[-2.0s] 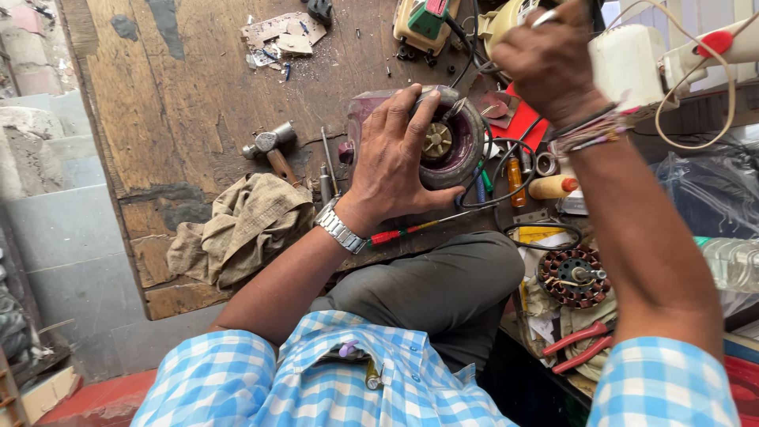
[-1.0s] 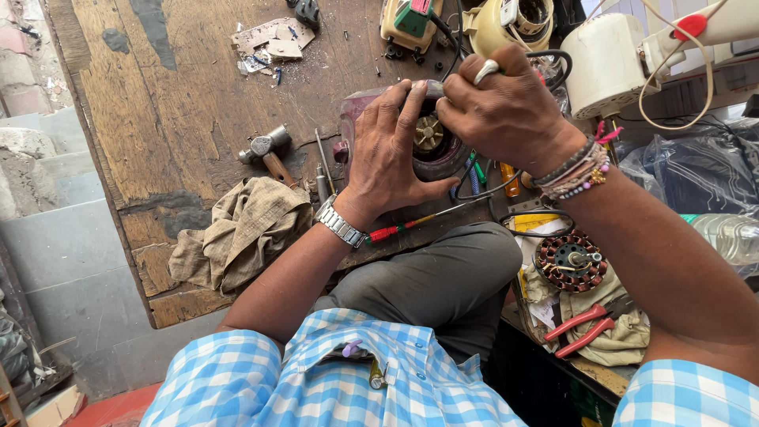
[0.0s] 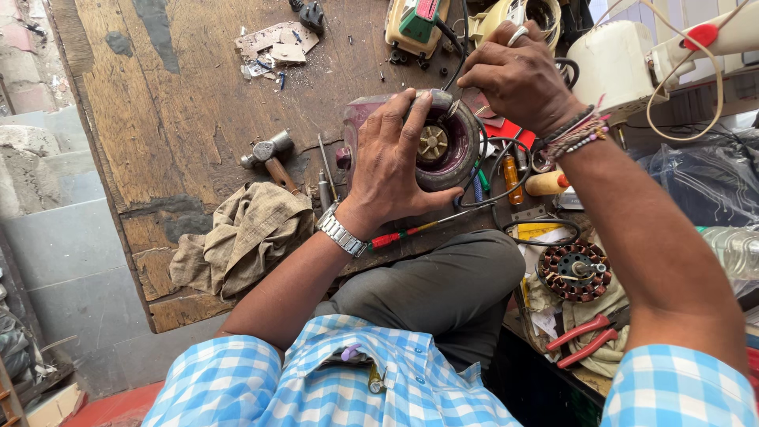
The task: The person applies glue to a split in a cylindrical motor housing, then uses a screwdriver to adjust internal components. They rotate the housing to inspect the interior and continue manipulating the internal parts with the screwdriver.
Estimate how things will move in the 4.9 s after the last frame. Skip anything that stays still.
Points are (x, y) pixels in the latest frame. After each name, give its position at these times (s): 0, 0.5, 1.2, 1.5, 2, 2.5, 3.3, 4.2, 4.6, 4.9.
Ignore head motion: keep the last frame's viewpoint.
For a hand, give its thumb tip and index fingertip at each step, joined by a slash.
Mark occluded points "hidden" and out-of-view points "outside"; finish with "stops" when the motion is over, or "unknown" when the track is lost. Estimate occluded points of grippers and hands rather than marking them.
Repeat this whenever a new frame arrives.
right hand: (468, 84)/(467, 88) (501, 63)/(501, 71) (466, 94)/(463, 97) (462, 86)/(458, 92) (469, 89)/(460, 94) (455, 95)/(456, 98) (466, 84)/(463, 87) (460, 91)/(456, 96) (458, 90)/(455, 93) (469, 98)/(457, 98)

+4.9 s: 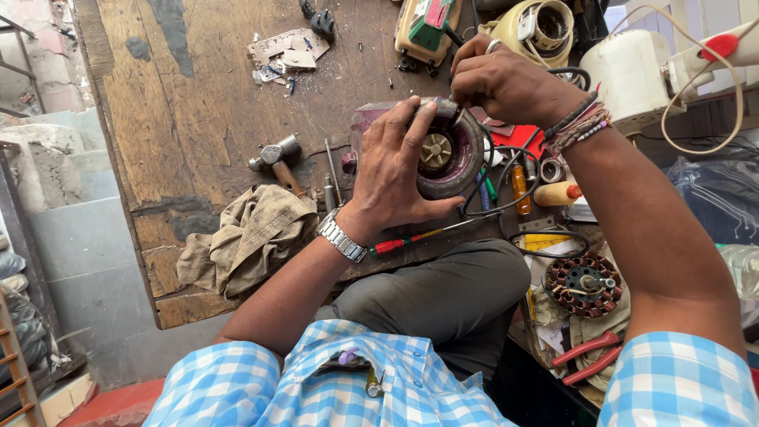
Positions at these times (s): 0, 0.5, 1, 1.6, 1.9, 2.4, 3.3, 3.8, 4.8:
maroon cylindrical motor housing: (427, 148) (424, 150) (433, 173) (515, 240) (538, 251) (510, 235) (501, 254) (490, 300) (491, 322)
left hand: (460, 200)/(431, 103) (459, 201)/(428, 105) (460, 207)/(431, 108) (471, 265)/(472, 186) (449, 236)/(451, 184) (422, 239)/(431, 201) (419, 238)/(426, 206) (418, 230)/(436, 192) (432, 235)/(446, 197)
right hand: (476, 103)/(464, 102) (469, 101)/(462, 104) (529, 77)/(531, 74) (494, 203)/(516, 181) (470, 235)/(492, 203) (444, 241)/(467, 217) (440, 241)/(461, 220) (452, 229)/(476, 208) (463, 259)/(464, 251)

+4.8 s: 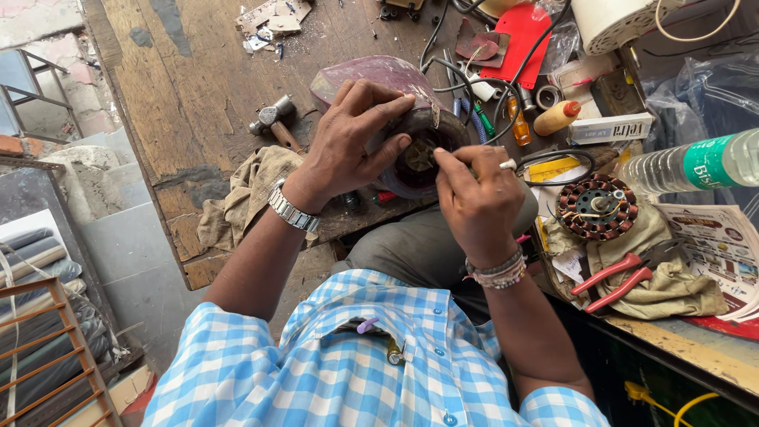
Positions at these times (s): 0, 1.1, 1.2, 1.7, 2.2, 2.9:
maroon cylindrical motor housing: (406, 122) (408, 115) (404, 109) (396, 101) (363, 61) (363, 61)
red-handled screwdriver: (389, 196) (389, 196) (389, 196) (389, 196) (408, 202) (349, 142)
left hand: (407, 141)/(412, 98) (403, 129)/(404, 83) (398, 108)/(398, 66) (368, 56)/(361, 34) (343, 103)/(334, 82) (364, 174)/(371, 155)
right hand: (444, 163)/(440, 150) (455, 142)/(452, 127) (473, 138)/(474, 123) (427, 168)/(425, 163) (420, 202)/(420, 202) (405, 167)/(419, 139)

